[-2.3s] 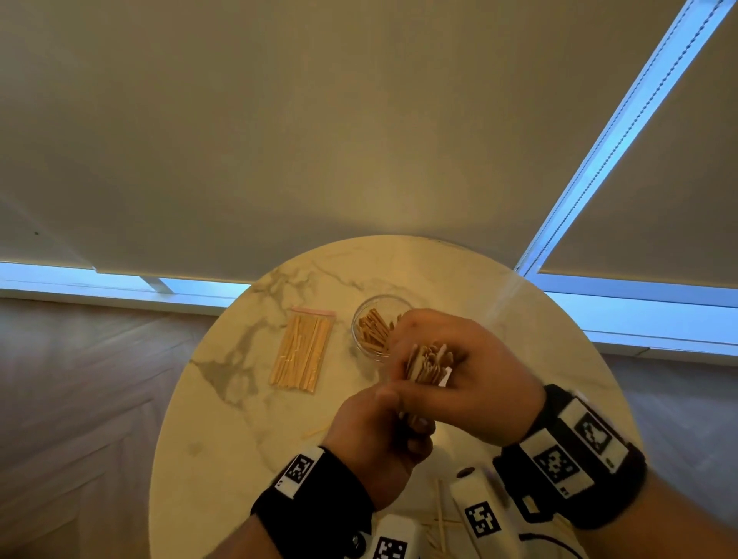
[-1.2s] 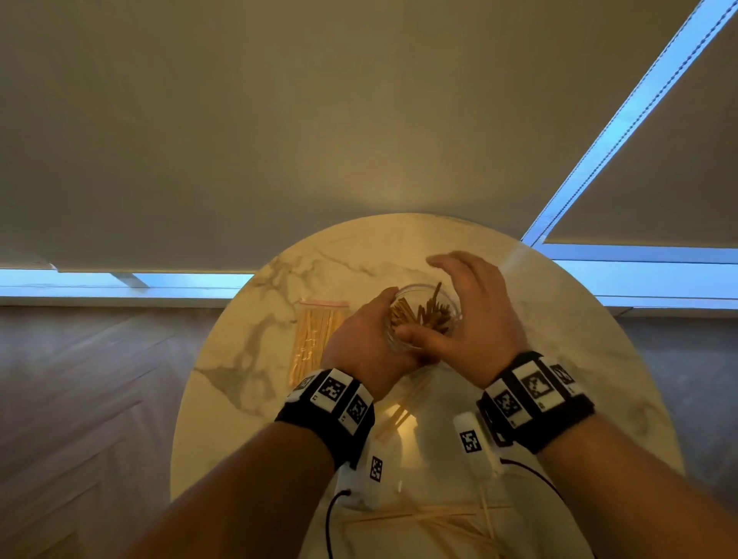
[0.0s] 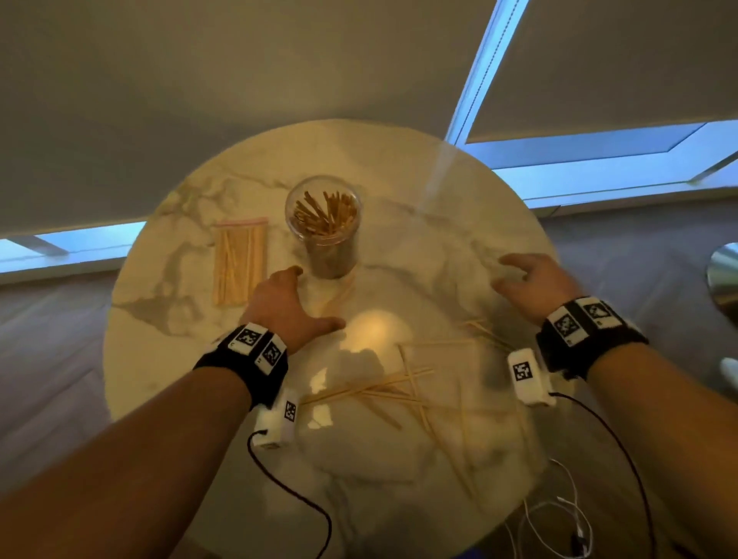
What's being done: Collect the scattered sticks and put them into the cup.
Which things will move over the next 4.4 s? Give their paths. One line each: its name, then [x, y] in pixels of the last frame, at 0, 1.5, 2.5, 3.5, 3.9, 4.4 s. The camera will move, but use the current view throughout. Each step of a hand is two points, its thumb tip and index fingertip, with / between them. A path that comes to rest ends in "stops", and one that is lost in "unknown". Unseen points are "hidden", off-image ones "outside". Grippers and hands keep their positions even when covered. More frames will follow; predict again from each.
bunch of loose wooden sticks: [390, 392] [401, 372] [381, 361] [365, 363] [357, 351] [365, 325]
left hand: [347, 318]/[298, 267] [365, 386]/[357, 350] [369, 413]/[321, 342] [350, 380]/[350, 354] [310, 391]/[320, 372] [300, 393]/[302, 376]
right hand: [489, 278]/[495, 258] [445, 432]/[451, 376] [437, 333]/[425, 303] [383, 387]/[374, 345] [375, 353]/[364, 342] [374, 332]/[369, 330]

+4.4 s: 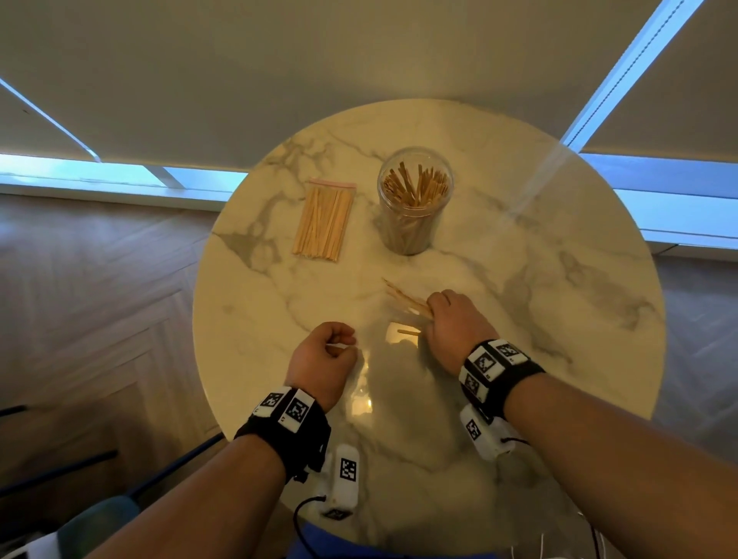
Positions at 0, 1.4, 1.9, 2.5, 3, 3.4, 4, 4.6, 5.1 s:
bunch of loose wooden sticks: [424, 309] [465, 190] [430, 181] [432, 168] [436, 132] [419, 169] hidden hidden hidden
left hand: [350, 351]/[356, 335] [419, 216]/[453, 218] [393, 211]/[418, 209] [402, 180]/[427, 185] [413, 203]/[388, 154] [422, 206]/[402, 154] [417, 211]/[397, 159] [410, 216]/[391, 164] [381, 365]/[384, 316]
right hand: [433, 315]/[428, 313] [420, 139]/[435, 173] [390, 124]/[396, 164] [390, 97]/[401, 154] [438, 41]/[431, 119] [386, 159]/[390, 149] [399, 154]/[402, 112] [395, 201]/[404, 184] [505, 387]/[507, 373]

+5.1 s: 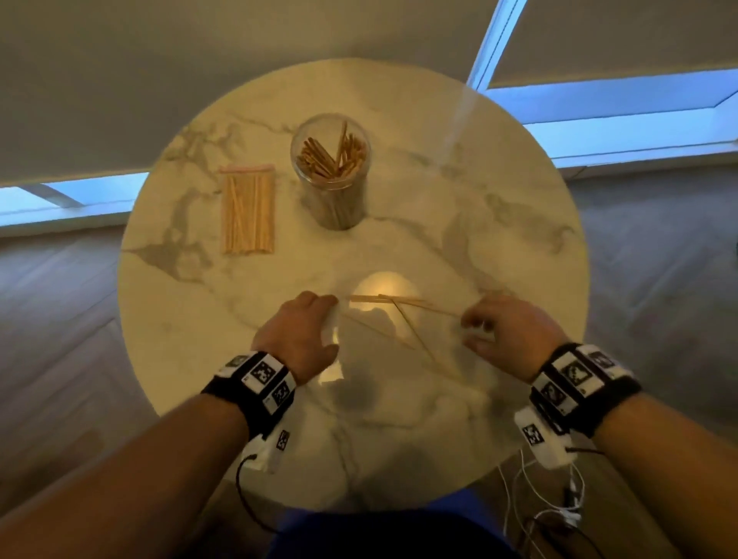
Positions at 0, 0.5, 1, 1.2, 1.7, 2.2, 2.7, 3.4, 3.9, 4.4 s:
small bunch of wooden sticks: [400, 307] [406, 311] [391, 322] [386, 327] [389, 318] [388, 310] [353, 338] [366, 302] [346, 165] [340, 168]
left hand: [341, 344]/[333, 295] [389, 327]/[386, 300] [377, 352]/[356, 309] [371, 333]/[375, 313] [337, 346]/[340, 326] [395, 321]/[401, 325] [345, 316]/[362, 322] [353, 279]/[372, 284] [364, 185]/[335, 163] [349, 186]/[285, 105]
right hand: [460, 334]/[459, 321] [437, 372]/[428, 370] [431, 333]/[418, 313] [416, 326]/[405, 325] [406, 321]/[400, 319] [402, 327]/[395, 321] [410, 312]/[406, 314] [366, 299]/[371, 308] [319, 169]/[305, 163] [329, 130]/[331, 130]

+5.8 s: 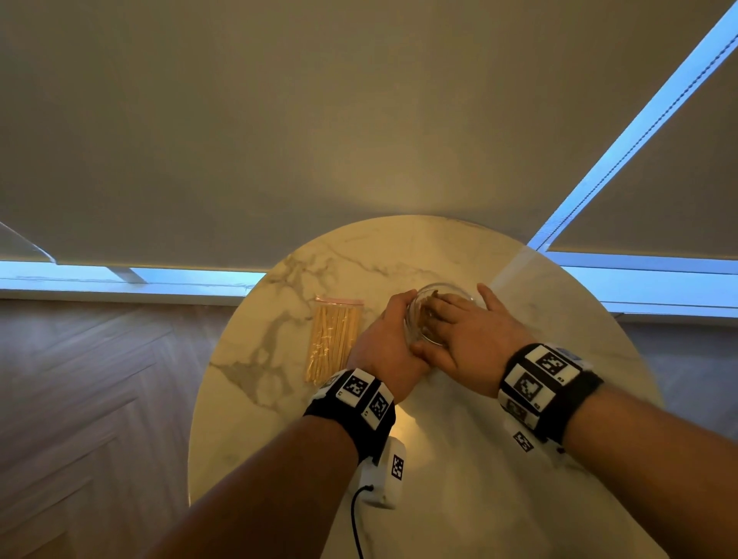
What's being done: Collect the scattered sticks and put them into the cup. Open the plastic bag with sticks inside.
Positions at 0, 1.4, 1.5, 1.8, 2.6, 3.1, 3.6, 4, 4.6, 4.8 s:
clear plastic zip bag: [333, 340] [337, 338] hidden hidden hidden outside outside hidden outside hidden
thick bundle of wooden sticks: [333, 342] [337, 340] hidden hidden hidden outside hidden hidden hidden hidden
left hand: [432, 357]/[415, 293] [353, 345]/[335, 323] unknown
right hand: [417, 342]/[416, 321] [475, 387]/[465, 373] unknown

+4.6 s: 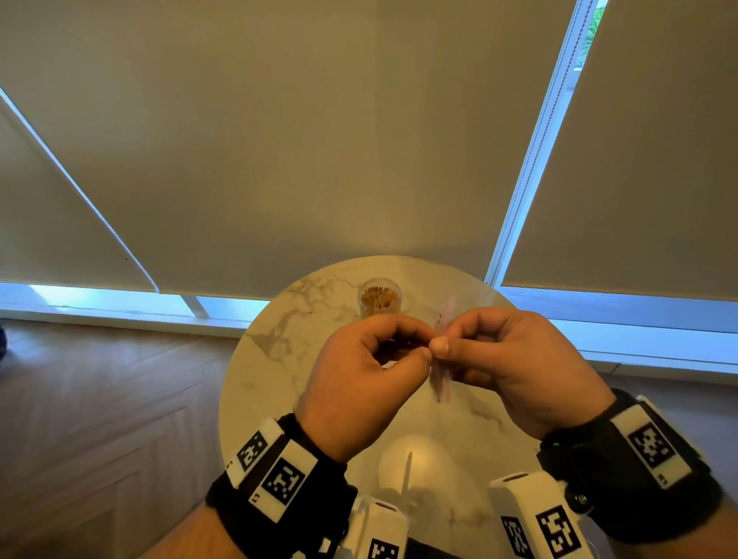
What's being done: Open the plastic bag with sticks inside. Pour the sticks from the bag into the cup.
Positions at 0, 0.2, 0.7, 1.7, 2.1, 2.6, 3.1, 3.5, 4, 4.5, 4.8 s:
clear plastic zip bag: [441, 355] [445, 357] [436, 352] [492, 342] [522, 359] [476, 384] [470, 409] [427, 381] [380, 442] [377, 431] [375, 425]
thick bundle of wooden sticks: hidden hidden [434, 352] [490, 350] [514, 353] [454, 355] [491, 362] [502, 323] [460, 316] [395, 294] [392, 306]
left hand: [429, 351]/[440, 337] [454, 370]/[440, 348] [401, 345]/[409, 343] [562, 357]/[511, 287] [579, 334]/[536, 336] [507, 369]/[515, 374] [507, 418]/[507, 416] [435, 361]/[451, 362] [393, 426]/[371, 409] [348, 290]/[383, 298] [369, 295]/[390, 301]
right hand: [440, 351]/[438, 347] [444, 344]/[437, 355] [456, 337]/[464, 349] [458, 419]/[462, 403] [501, 470]/[475, 429] [473, 459]/[459, 429] [469, 348]/[433, 353] [505, 280]/[491, 300] [451, 285]/[439, 297] [363, 258]/[367, 277] [349, 288]/[356, 293]

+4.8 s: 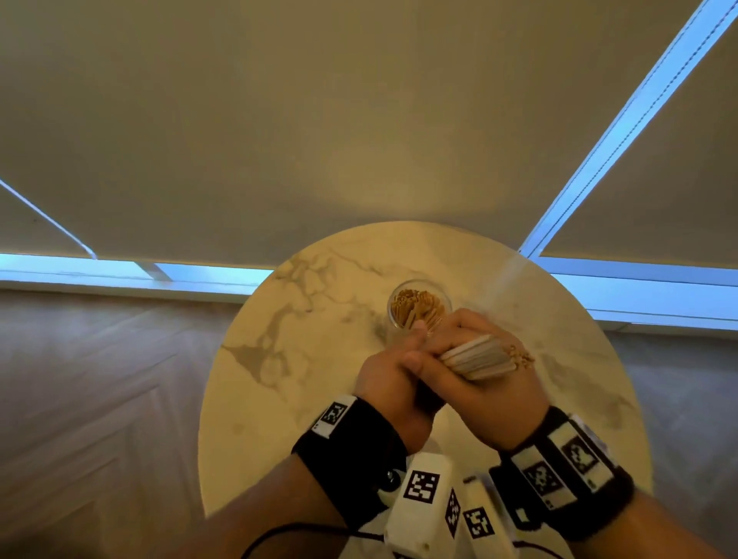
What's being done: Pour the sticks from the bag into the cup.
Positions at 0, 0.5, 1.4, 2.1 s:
clear plastic zip bag: [428, 508] [422, 493] stops
thick bundle of wooden sticks: [467, 360] [439, 302] [416, 307] [416, 306]
left hand: [421, 331]/[450, 336] [438, 342]/[400, 271] [427, 336]/[406, 283] [426, 339]/[405, 281]
right hand: [411, 357]/[420, 360] [415, 291]/[435, 246] [403, 326]/[413, 308] [414, 319]/[426, 333]

